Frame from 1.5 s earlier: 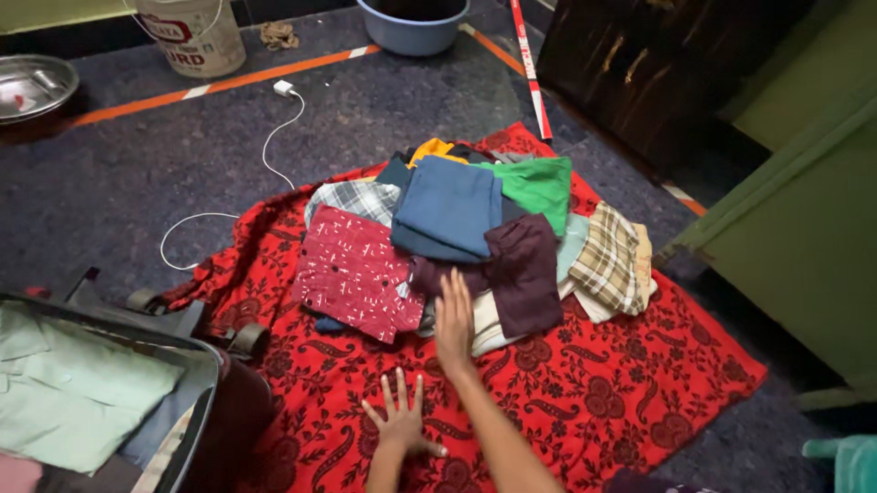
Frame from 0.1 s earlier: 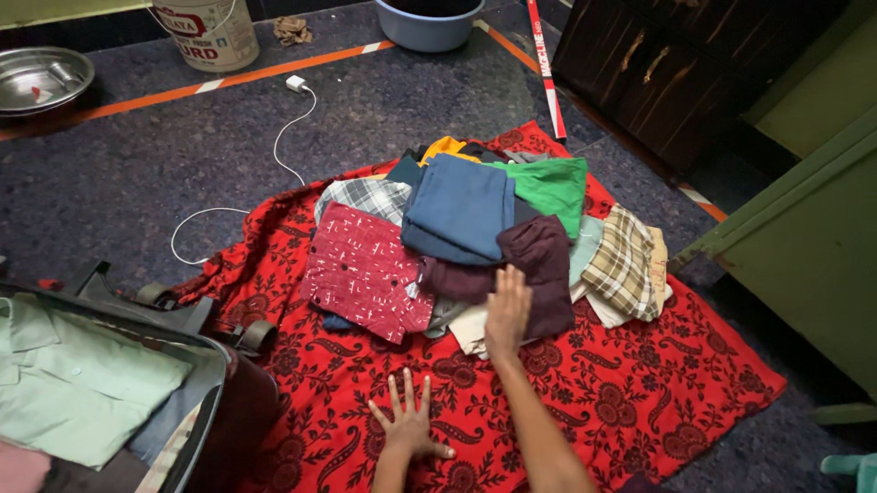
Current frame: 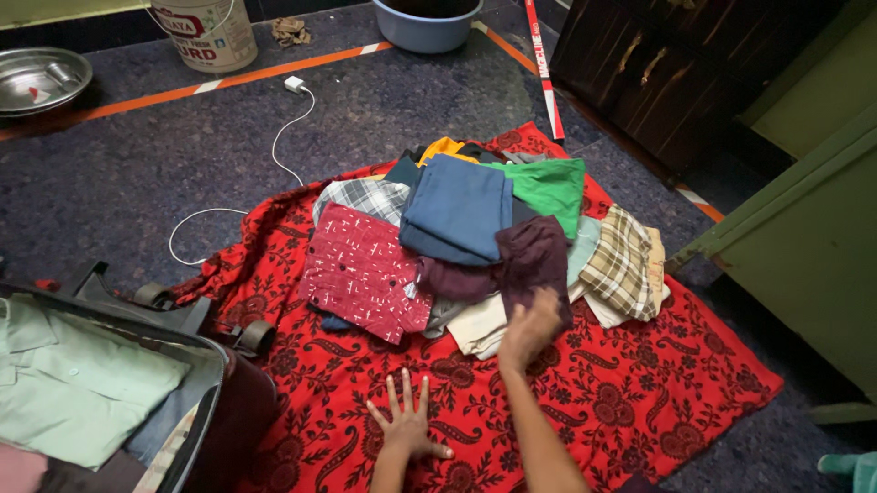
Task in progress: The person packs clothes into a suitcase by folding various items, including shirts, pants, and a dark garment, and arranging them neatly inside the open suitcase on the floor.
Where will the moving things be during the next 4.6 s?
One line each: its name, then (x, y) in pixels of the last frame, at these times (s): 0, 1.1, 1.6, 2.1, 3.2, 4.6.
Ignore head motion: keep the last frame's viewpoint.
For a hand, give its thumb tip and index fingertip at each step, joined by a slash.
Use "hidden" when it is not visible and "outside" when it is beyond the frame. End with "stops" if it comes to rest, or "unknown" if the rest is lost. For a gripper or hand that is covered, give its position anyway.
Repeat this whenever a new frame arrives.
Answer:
dark maroon leggings: (533, 271) (535, 274) (535, 274) (536, 275) (281, 411) (387, 448)
right hand: (523, 305)/(542, 292) (546, 311)/(551, 319) (540, 311)/(547, 313) (542, 311)/(550, 306) (393, 338)/(384, 316) (362, 480)/(361, 454)

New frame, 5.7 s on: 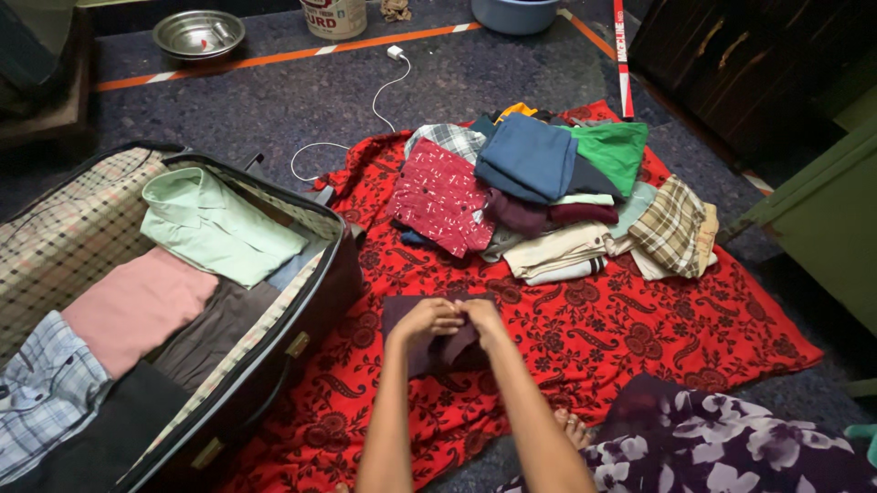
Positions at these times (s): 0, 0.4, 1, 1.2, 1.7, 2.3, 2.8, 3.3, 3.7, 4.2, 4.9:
dark maroon leggings: (438, 338) (460, 332) (473, 327) (467, 324) (485, 283) (471, 304) (441, 321) (453, 307) (409, 304) (451, 277) (455, 324)
left hand: (449, 311)/(452, 310) (387, 341)/(363, 337) (389, 320)/(383, 302) (401, 280)/(403, 267) (492, 241)/(495, 198) (352, 329)/(398, 342) (339, 361)/(329, 356) (381, 349)/(349, 331) (352, 297)/(338, 249) (340, 305)/(314, 265) (411, 340)/(411, 332)
right hand: (455, 301)/(451, 308) (527, 304)/(521, 296) (548, 287)/(540, 281) (517, 308)/(499, 299) (389, 349)/(378, 343) (402, 324)/(399, 310) (385, 402)/(373, 399) (432, 343)/(420, 370) (489, 310)/(484, 306) (580, 269)/(583, 259) (450, 331)/(441, 314)

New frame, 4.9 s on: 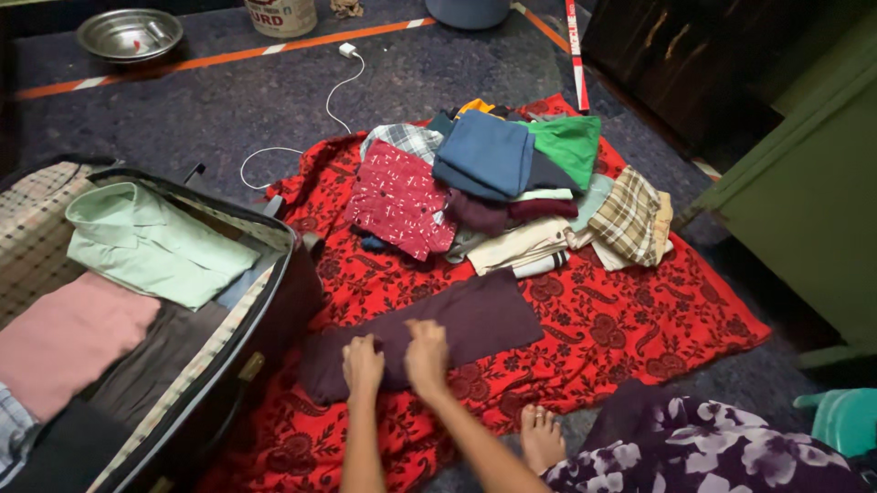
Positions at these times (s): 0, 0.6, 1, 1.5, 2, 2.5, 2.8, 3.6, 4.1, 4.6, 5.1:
dark maroon leggings: (425, 333) (426, 333) (437, 329) (430, 337) (411, 343) (415, 344) (415, 344) (381, 356) (368, 357) (366, 363) (359, 361)
left hand: (379, 352)/(379, 344) (348, 358)/(323, 350) (341, 360)/(313, 334) (337, 350)/(321, 346) (305, 367)/(286, 371) (400, 357)/(364, 332) (399, 356)/(362, 333) (318, 335)/(329, 334) (355, 370)/(328, 334) (332, 394)/(312, 356) (364, 379)/(337, 354)
right hand: (419, 341)/(409, 324) (528, 323)/(527, 303) (402, 352)/(390, 330) (432, 325)/(434, 304) (463, 303)/(470, 280) (445, 316)/(454, 289) (510, 311)/(534, 298) (410, 312)/(418, 298) (384, 360)/(390, 348) (453, 345)/(459, 338) (391, 369)/(405, 335)

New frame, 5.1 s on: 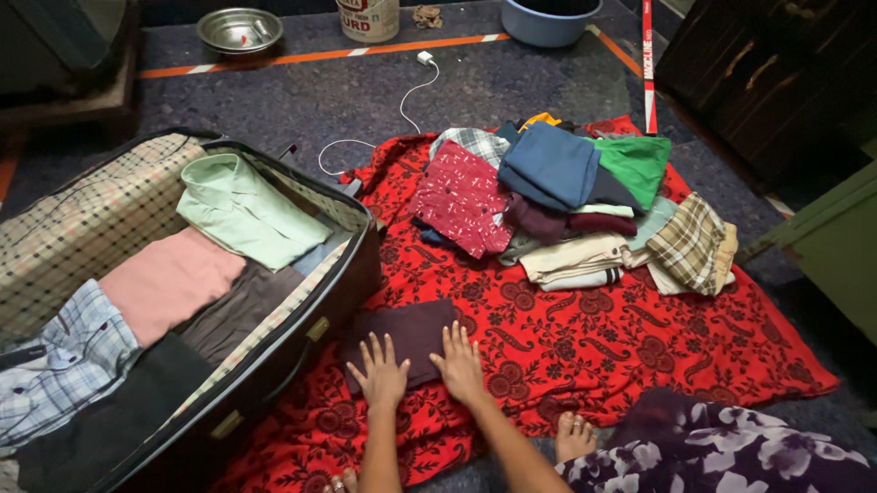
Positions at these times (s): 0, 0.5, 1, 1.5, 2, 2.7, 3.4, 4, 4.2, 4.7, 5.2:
dark maroon leggings: (404, 342) (396, 323) (396, 280) (472, 252) (430, 256) (434, 263) (415, 264) (378, 260) (325, 232) (275, 262) (306, 254)
left hand: (407, 360)/(385, 333) (376, 300)/(397, 303) (347, 270)/(387, 250) (445, 237)/(445, 197) (408, 240)/(436, 222) (460, 251)/(444, 203) (406, 242)/(407, 203) (328, 232)/(316, 201) (253, 231)/(230, 204) (264, 275)/(224, 277) (307, 291)/(304, 271)
right hand: (432, 354)/(449, 325) (407, 332)/(402, 318) (422, 266)/(412, 259) (484, 256)/(457, 231) (441, 246)/(449, 196) (475, 255)/(444, 205) (494, 236)/(481, 227) (436, 267)/(432, 248) (387, 221)/(382, 198) (312, 235)/(317, 207) (356, 224)/(358, 228)

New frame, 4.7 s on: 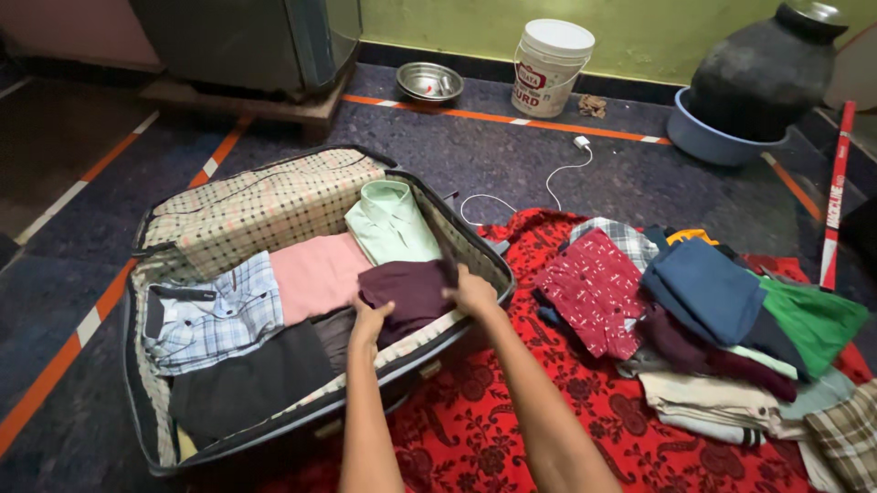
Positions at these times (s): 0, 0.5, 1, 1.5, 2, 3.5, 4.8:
dark maroon leggings: (407, 294) (434, 296) (437, 290) (436, 302) (434, 300) stops
left hand: (393, 302)/(358, 291) (424, 331)/(425, 310) (440, 310)/(422, 275) (422, 320)/(426, 292) (423, 322)/(427, 297) (573, 489)/(571, 435) (594, 488)/(578, 429)
right hand: (446, 282)/(458, 257) (484, 283)/(484, 287) (455, 279)/(457, 278) (459, 292)/(451, 273) (457, 321)/(451, 279) (605, 445)/(621, 427) (679, 334)/(681, 332)

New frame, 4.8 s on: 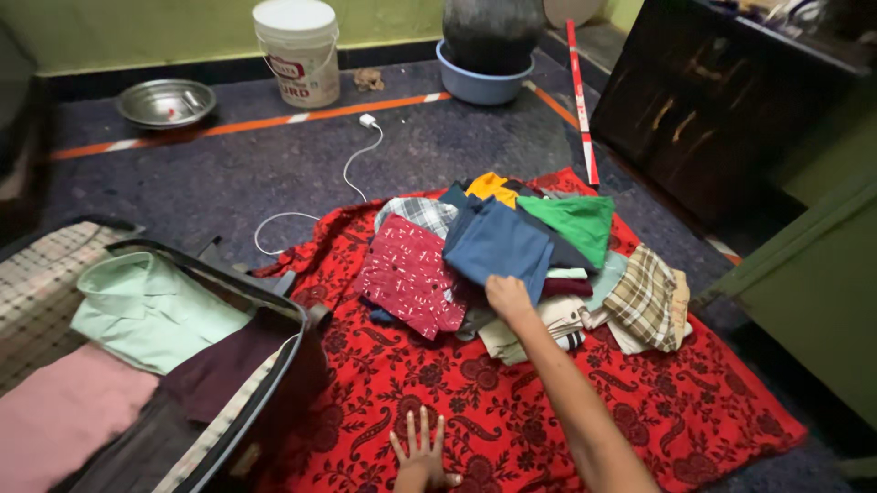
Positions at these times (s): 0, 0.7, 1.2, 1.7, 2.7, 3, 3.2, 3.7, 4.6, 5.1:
blue trousers: (499, 248) (372, 370) (396, 391) (365, 420) (373, 391) (426, 396) (437, 435) (425, 452) stops
left hand: (467, 472)/(441, 417) (363, 358)/(396, 338) (367, 352)/(380, 301) (277, 381)/(294, 309) (313, 381)/(307, 351) (300, 431)/(299, 392) (319, 465)/(317, 444) (328, 483)/(315, 478) (319, 480)/(311, 479) (328, 481)/(306, 472)
right hand: (493, 285)/(495, 281) (447, 368)/(427, 363) (410, 335)/(390, 286) (332, 397)/(316, 351) (463, 298)/(428, 302) (568, 297)/(540, 299) (574, 372)/(562, 373) (458, 447)/(460, 429) (454, 469)/(456, 450) (488, 423)/(491, 419)

